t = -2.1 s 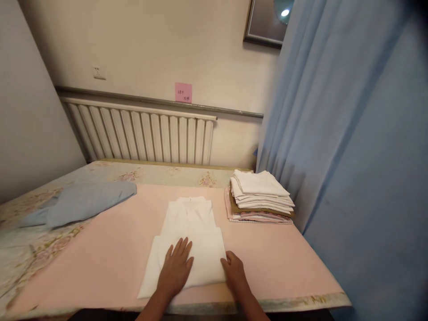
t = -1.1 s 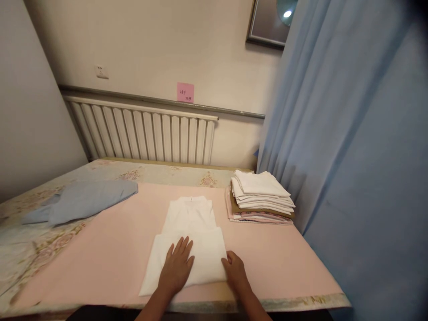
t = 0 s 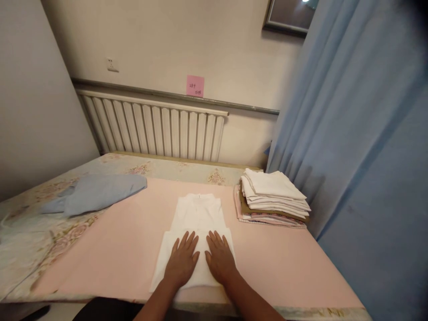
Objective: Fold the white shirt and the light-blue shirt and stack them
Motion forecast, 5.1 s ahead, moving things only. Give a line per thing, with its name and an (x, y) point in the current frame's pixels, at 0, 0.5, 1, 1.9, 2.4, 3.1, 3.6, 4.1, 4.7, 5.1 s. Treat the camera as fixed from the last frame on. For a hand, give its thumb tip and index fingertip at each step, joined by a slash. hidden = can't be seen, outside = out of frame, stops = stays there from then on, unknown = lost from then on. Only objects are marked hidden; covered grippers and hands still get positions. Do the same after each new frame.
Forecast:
white shirt: (197, 238) (197, 238) (197, 238) (197, 238) (197, 238) (198, 242) (204, 270) (205, 250) stops
left hand: (196, 252)/(199, 237) (184, 247)/(182, 232) unknown
right hand: (208, 252)/(206, 237) (214, 245)/(217, 233) (198, 256)/(199, 240) (218, 263)/(215, 247) (219, 282)/(215, 259) (236, 273)/(224, 262) (256, 299)/(249, 294) (236, 229)/(235, 234) (241, 235)/(239, 231) (213, 252)/(209, 239)

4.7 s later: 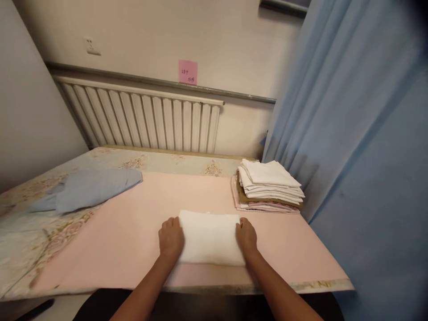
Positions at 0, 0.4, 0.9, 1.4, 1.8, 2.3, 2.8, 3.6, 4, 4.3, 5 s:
left hand: (180, 227)/(181, 220) (208, 236)/(212, 224) (201, 235)/(201, 222) (197, 237)/(196, 224) (194, 238)/(192, 225) (192, 240)/(191, 226) (192, 239)/(191, 226) (191, 239)/(190, 226) (185, 239)/(185, 229) unknown
right hand: (239, 222)/(237, 219) (212, 240)/(208, 228) (215, 240)/(215, 227) (219, 242)/(218, 229) (221, 245)/(221, 232) (201, 242)/(201, 227) (205, 232)/(207, 216) (216, 233)/(219, 221) (228, 246)/(227, 231) (250, 240)/(246, 231) (250, 246)/(246, 242)

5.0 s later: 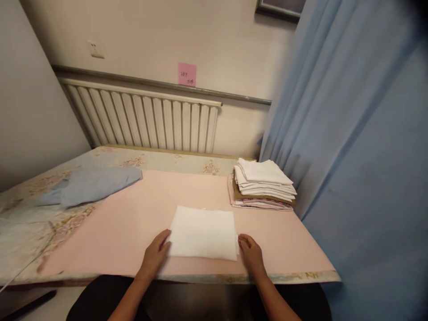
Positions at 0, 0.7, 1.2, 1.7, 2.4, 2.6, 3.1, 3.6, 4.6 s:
white shirt: (203, 233) (199, 233) (192, 233) (181, 229) (164, 227) (164, 227) (165, 227) (179, 228) (193, 234)
left hand: (168, 241)/(169, 232) (179, 251)/(175, 249) (174, 250)/(165, 245) (155, 238)/(158, 229) (186, 233)/(186, 220) (187, 232)/(186, 221) (184, 231)/(187, 223) (186, 246)/(196, 237) (177, 260)/(181, 262)
right hand: (242, 240)/(239, 236) (232, 247)/(231, 245) (219, 247)/(215, 244) (233, 237)/(228, 234) (231, 237)/(227, 236) (232, 237)/(227, 237) (232, 237)/(227, 237) (231, 234)/(227, 235) (227, 236)/(224, 232)

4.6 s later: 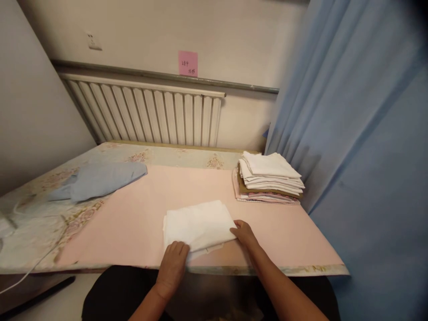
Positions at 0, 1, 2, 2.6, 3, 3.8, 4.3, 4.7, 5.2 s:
left hand: (183, 252)/(187, 254) (190, 262)/(192, 263) (194, 241)/(193, 227) (199, 249)/(207, 241) (194, 236)/(201, 233) (194, 237)/(201, 233) (195, 237)/(201, 233) (195, 237)/(201, 231) (195, 236)/(200, 229)
right hand: (233, 229)/(229, 225) (236, 234)/(231, 226) (226, 232)/(224, 220) (238, 238)/(235, 228) (229, 255)/(219, 246) (221, 267)/(213, 260) (211, 264)/(208, 250) (208, 263)/(207, 247) (207, 261)/(207, 244)

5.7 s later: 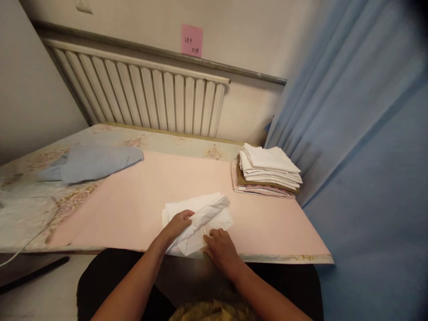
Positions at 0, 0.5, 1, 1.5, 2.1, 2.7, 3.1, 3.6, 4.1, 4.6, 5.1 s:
left hand: (191, 224)/(197, 218) (192, 224)/(197, 218) (192, 223)/(197, 218) (193, 226)/(200, 222) (197, 241)/(206, 231) (198, 248)/(206, 232) (195, 250)/(206, 234) (167, 233)/(165, 226) (177, 233)/(174, 235) (175, 230)/(177, 231) (179, 228)/(176, 215)
right hand: (205, 251)/(205, 239) (206, 252)/(205, 237) (202, 249)/(203, 231) (200, 245)/(204, 234) (223, 243)/(217, 240) (218, 249)/(212, 232) (207, 255)/(203, 232) (237, 222)/(236, 215) (226, 215)/(228, 221) (225, 223)/(223, 218) (226, 219)/(222, 209)

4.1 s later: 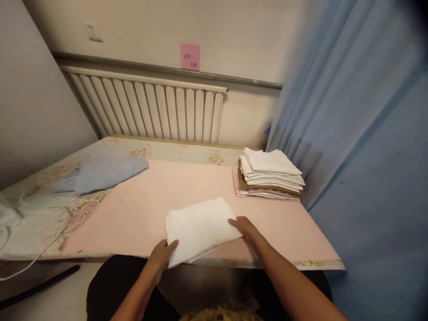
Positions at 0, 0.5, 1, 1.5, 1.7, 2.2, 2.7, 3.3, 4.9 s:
white shirt: (202, 229) (201, 228) (200, 222) (238, 167) (262, 150) (271, 155) (269, 160) (268, 162) (267, 164)
left hand: (180, 239)/(177, 242) (178, 236)/(180, 237) (182, 233)/(180, 222) (223, 175)/(219, 166) (249, 157)/(247, 148) (259, 159)/(258, 152) (255, 163)/(253, 159) (254, 167)/(250, 163) unknown
right hand: (229, 221)/(231, 226) (228, 228)/(226, 224) (227, 224)/(224, 214) (271, 172)/(266, 164) (291, 157)/(287, 149) (295, 162)/(292, 156) (293, 167)/(293, 163) (262, 161)/(263, 157) (192, 224)/(183, 221)

